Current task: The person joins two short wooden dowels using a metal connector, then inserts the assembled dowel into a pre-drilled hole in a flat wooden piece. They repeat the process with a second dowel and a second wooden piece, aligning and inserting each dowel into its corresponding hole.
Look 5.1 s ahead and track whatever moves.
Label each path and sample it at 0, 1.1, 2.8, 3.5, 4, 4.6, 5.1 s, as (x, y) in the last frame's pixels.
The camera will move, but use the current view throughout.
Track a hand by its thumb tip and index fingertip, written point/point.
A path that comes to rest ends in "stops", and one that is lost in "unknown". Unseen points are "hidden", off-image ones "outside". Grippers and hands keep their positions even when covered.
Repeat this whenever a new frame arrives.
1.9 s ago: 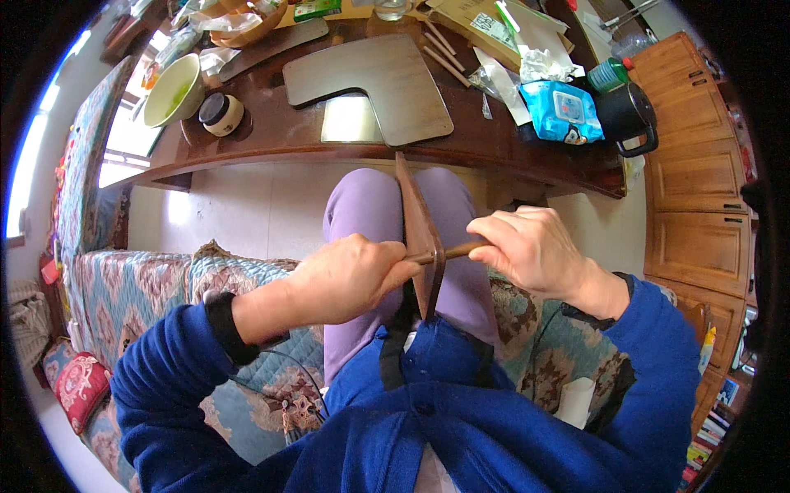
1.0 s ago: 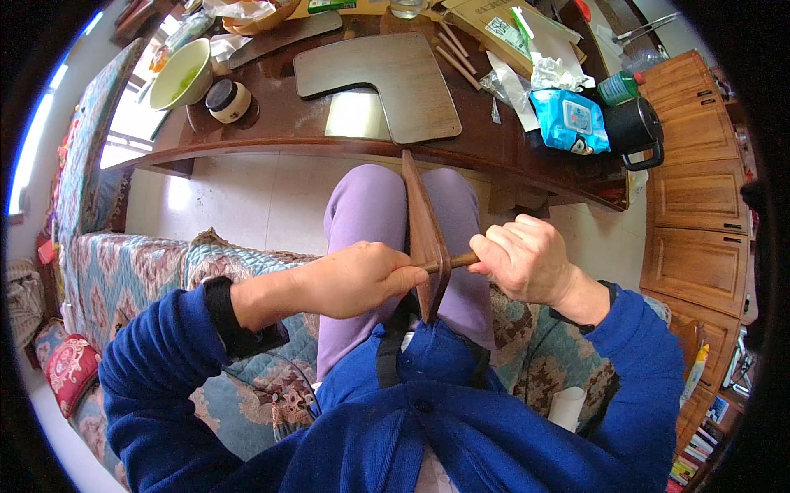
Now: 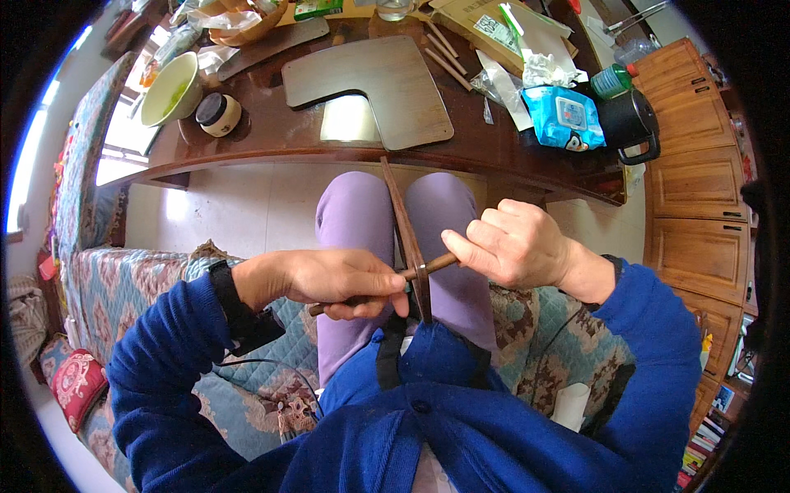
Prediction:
L-shaped wooden board: (406, 234) (414, 239) (419, 241) (416, 240) (421, 241) (417, 240) (411, 238)
wooden dowel: (352, 297) (406, 274) (415, 281) (411, 277) (418, 274) (410, 272) (400, 271)
wooden dowel: (442, 261) (442, 280) (454, 279) (452, 269) (449, 278) (455, 265) (440, 270)
left hand: (405, 279)/(392, 316) (396, 289)/(367, 272) (408, 294)/(381, 287) (410, 289)/(382, 292) (401, 285)/(379, 269) (407, 284)/(382, 283) (391, 281)/(365, 272)
right hand: (466, 259)/(452, 237) (448, 288)/(470, 299) (454, 289)/(485, 284) (461, 287)/(472, 263) (451, 280)/(474, 294) (464, 274)/(481, 261) (454, 278)/(467, 277)

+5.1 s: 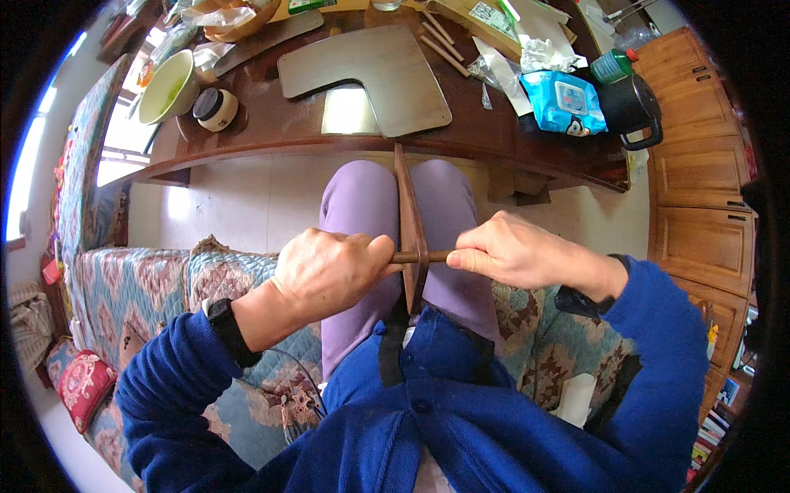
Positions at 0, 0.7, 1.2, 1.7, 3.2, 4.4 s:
L-shaped wooden board: (410, 224) (416, 228) (432, 225) (423, 225) (389, 19) (382, 28)
wooden dowel: (400, 258) (414, 262) (417, 269) (427, 288) (543, 69) (520, 72)
left hand: (390, 268)/(364, 260) (401, 272)/(374, 259) (337, 229)/(343, 208) (392, 215)/(398, 236) (393, 47)/(402, 55) (394, 50)/(401, 46)
right hand: (454, 264)/(468, 263) (451, 267)/(483, 272) (480, 254)/(500, 275) (485, 278)/(510, 265) (471, 113)/(473, 102) (455, 110)/(460, 101)

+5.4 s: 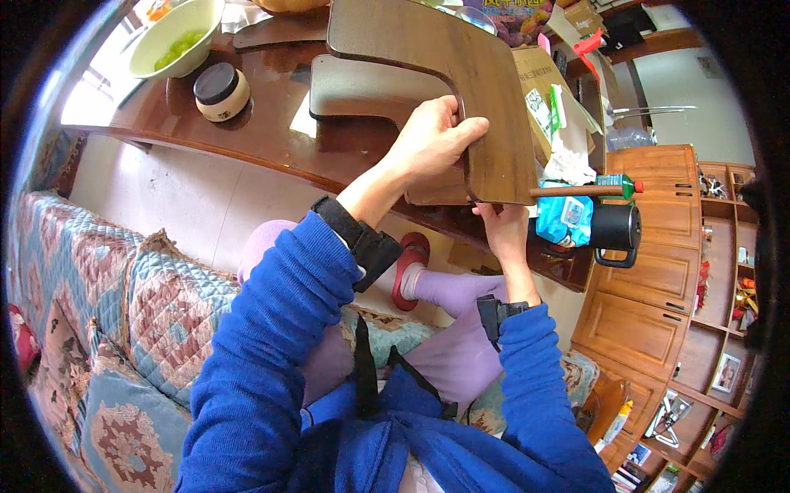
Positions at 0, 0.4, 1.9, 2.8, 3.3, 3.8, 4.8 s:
L-shaped wooden board: (467, 76) (470, 79) (445, 90) (479, 104) (495, 101) (602, 132) (637, 174)
L-shaped wooden board: (377, 96) (377, 96) (377, 96) (377, 96) (377, 96) (377, 96) (437, 115)
wooden dowel: (576, 191) (574, 188) (538, 185) (567, 215) (573, 230) (616, 262) (629, 303)
wooden dowel: hidden hidden hidden hidden hidden (546, 222) (573, 248)
left hand: (480, 124)/(474, 123) (480, 120)/(477, 119) (457, 125)/(458, 118) (490, 152)/(493, 146) (502, 154)/(507, 150) (480, 254)/(478, 232) (416, 218)/(434, 162)
right hand: (480, 196)/(484, 189) (477, 193)/(482, 189) (460, 196)/(468, 186) (506, 235)/(505, 196) (541, 214)/(534, 179) (591, 232)/(587, 208) (610, 265)/(611, 241)

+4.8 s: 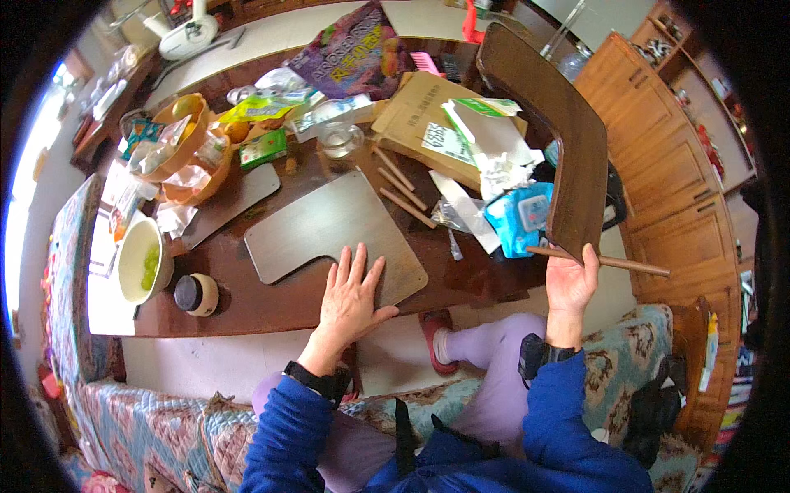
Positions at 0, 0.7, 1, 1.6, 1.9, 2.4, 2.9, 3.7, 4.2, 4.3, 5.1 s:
L-shaped wooden board: (565, 129) (546, 143) (472, 188) (445, 229) (449, 239) (486, 352) (424, 328) (428, 287) (425, 269) (423, 260) (436, 285)
L-shaped wooden board: (346, 232) (356, 274) (344, 283) (327, 354) outside hidden hidden outside outside (524, 490) outside
wooden dowel: (633, 266) (647, 300) (608, 280) (577, 220) (613, 205) (624, 256) (512, 224) (508, 189) (505, 184) (500, 178) (523, 198)
wooden dowel: (547, 251) (537, 303) (507, 328) (515, 338) (538, 358) (574, 414) (505, 371) (496, 308) (498, 272) (496, 265) (495, 306)
left hand: (393, 312)/(380, 258) (398, 341)/(401, 288) (405, 345)/(407, 291) (420, 340)/(438, 312) (424, 395)/(451, 368) (467, 484)/(501, 470) outside/(505, 476) (462, 427)/(483, 381) (446, 373)/(454, 325) (443, 365)/(451, 319) (462, 434)/(475, 399)
right hand: (592, 245)/(583, 216) (597, 293)/(584, 255) (551, 295)/(544, 289) (534, 273)/(538, 284) (581, 274)/(561, 284) (618, 320)/(579, 348) (507, 296)/(476, 310) (501, 266)/(474, 253) (498, 256)/(475, 245) (499, 255)/(471, 241) (501, 281)/(470, 285)

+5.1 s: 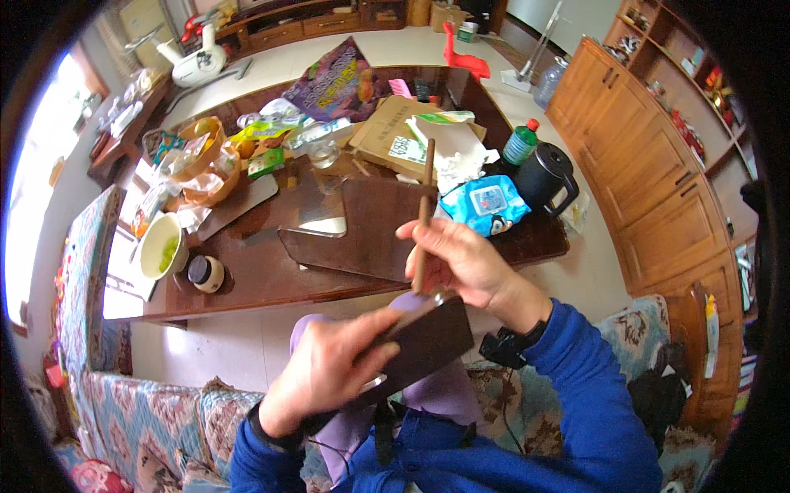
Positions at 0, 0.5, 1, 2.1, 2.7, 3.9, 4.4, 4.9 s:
L-shaped wooden board: (370, 232) (367, 257) (336, 250) (355, 258) (344, 260) (344, 279) (284, 270) (318, 296)
L-shaped wooden board: (413, 351) (429, 383) (412, 377) (472, 409) (448, 400) (370, 393) stops
wooden dowel: (430, 164) (414, 199) (363, 189) (410, 221) (406, 226) (351, 243) (194, 351) (304, 314)
wooden dowel: (421, 249) (414, 314) (384, 299) (431, 292) (426, 299) hidden (414, 223) (346, 288)
left hand: (392, 349)/(397, 313) (399, 397)/(413, 370) (382, 443)/(392, 405) (480, 416)/(486, 352) (457, 355)/(442, 319) (343, 254)/(344, 212) (297, 290)/(291, 343) (313, 329)/(290, 346)
right hand: (419, 226)/(400, 234) (403, 308)/(386, 298) (372, 295)/(357, 288) (426, 266)/(415, 278) (412, 276)/(408, 283) (378, 264)/(376, 254) (336, 274)/(311, 252) (358, 290)/(394, 264)

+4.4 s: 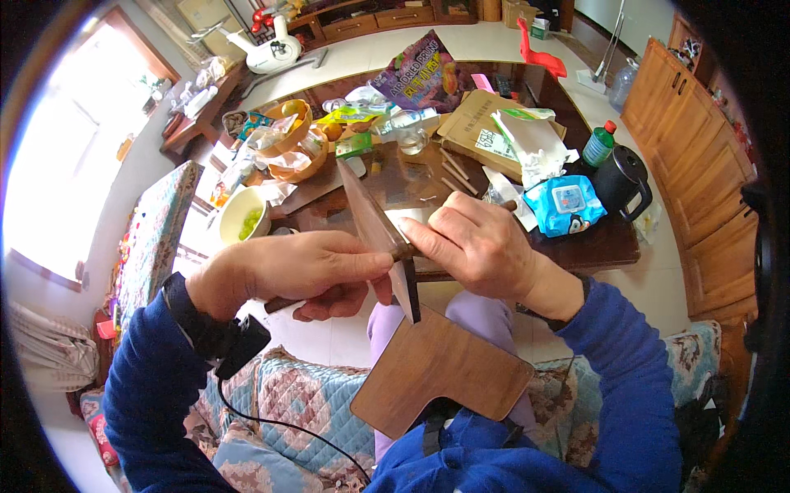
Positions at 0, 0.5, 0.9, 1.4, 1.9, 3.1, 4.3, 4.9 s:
L-shaped wooden board: (383, 237) (413, 264) (439, 262) (470, 257) (472, 253) (384, 211) (404, 275) (441, 172)
wooden dowel: (281, 303) (397, 280) (425, 249) (466, 199) (459, 192) (359, 147) (449, 286) (373, 222)
wooden dowel: (506, 206) (440, 259) (465, 244) (502, 204) (497, 193) (414, 193) (466, 351) (390, 251)
left hand: (396, 254)/(379, 307) (406, 293)/(377, 310) (414, 262)/(387, 253) (458, 217)/(427, 207) (458, 201)/(422, 188) (386, 230)/(376, 194) (411, 346)/(426, 330) (384, 296)/(366, 262)
right hand: (430, 247)/(410, 223) (451, 262)/(487, 241) (470, 260)/(499, 244) (509, 222)/(528, 212) (503, 203)/(532, 196) (419, 195)/(427, 223) (438, 252)/(424, 257) (467, 200)/(464, 187)

